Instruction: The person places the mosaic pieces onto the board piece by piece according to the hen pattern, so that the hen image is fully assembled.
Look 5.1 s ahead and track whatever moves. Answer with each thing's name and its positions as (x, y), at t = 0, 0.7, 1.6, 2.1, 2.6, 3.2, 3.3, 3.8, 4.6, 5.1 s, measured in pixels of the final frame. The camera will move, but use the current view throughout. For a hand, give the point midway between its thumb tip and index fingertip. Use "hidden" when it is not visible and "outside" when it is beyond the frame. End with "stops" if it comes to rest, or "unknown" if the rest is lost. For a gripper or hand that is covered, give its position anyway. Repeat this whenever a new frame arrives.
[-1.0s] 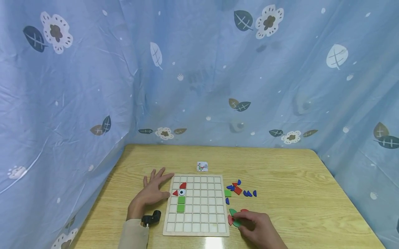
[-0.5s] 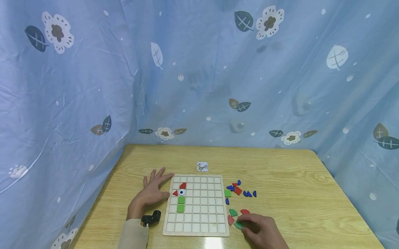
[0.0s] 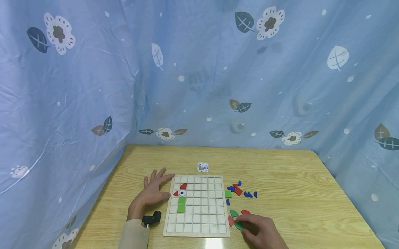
green quarter-circle piece: (239, 225) (236, 222) (197, 219) (182, 217) stops
right hand: (238, 229) (236, 225) (197, 221) (181, 220) (179, 220) (180, 220) (183, 219) (219, 210) (247, 203) (233, 197)

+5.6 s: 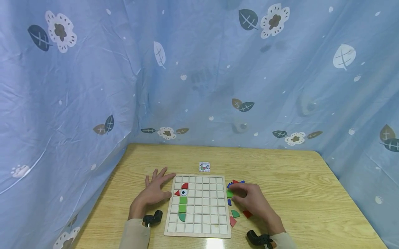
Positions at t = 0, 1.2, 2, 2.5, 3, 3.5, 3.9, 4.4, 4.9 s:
light green square piece: (230, 194) (231, 198) (230, 201) (231, 202) (233, 205) (218, 216) (203, 219) (192, 217) (190, 217)
right hand: (231, 195) (232, 198) (232, 200) (232, 203) (235, 207) (220, 217) (204, 220) (192, 218) (189, 218)

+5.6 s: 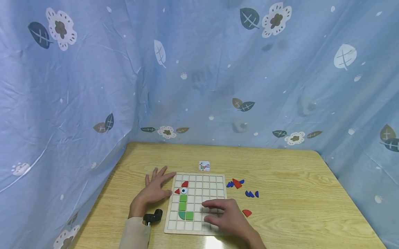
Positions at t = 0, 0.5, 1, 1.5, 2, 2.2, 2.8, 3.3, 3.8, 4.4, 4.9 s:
green quarter-circle piece: (235, 213) (235, 213) (240, 220) (241, 218) (242, 222) (242, 221) (245, 222) (245, 223) (244, 224) (234, 217) (218, 216)
right hand: (204, 214) (232, 217) (239, 224) (235, 219) (242, 224) (240, 223) (244, 223) (244, 226) (241, 224) (232, 219) (217, 217)

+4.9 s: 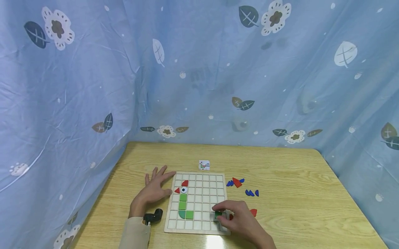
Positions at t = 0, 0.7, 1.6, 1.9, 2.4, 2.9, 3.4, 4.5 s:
green quarter-circle piece: (218, 215) (201, 214) (197, 214) stops
right hand: (216, 216) (197, 217) (195, 215) (194, 215) (204, 212) (242, 213) (255, 215) (250, 210)

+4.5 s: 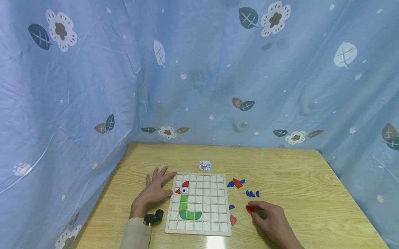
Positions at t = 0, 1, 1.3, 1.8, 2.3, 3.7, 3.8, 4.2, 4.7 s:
red quarter-circle piece: (250, 210) (203, 204) (194, 206) stops
right hand: (251, 211) (205, 206) (194, 207) (190, 207) (188, 206) (243, 218) (243, 213) (240, 194) (233, 195)

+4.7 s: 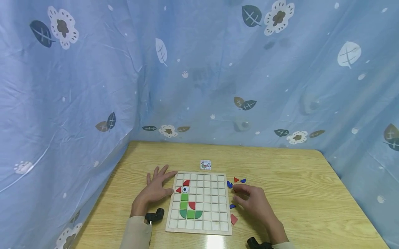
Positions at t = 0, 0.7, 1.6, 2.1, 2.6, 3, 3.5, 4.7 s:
red square piece: (237, 187) (234, 193) (234, 195) (229, 200) (210, 205) (200, 206) stops
right hand: (233, 195) (234, 193) (235, 195) (231, 200) (212, 205) (201, 207) (200, 205) (234, 227)

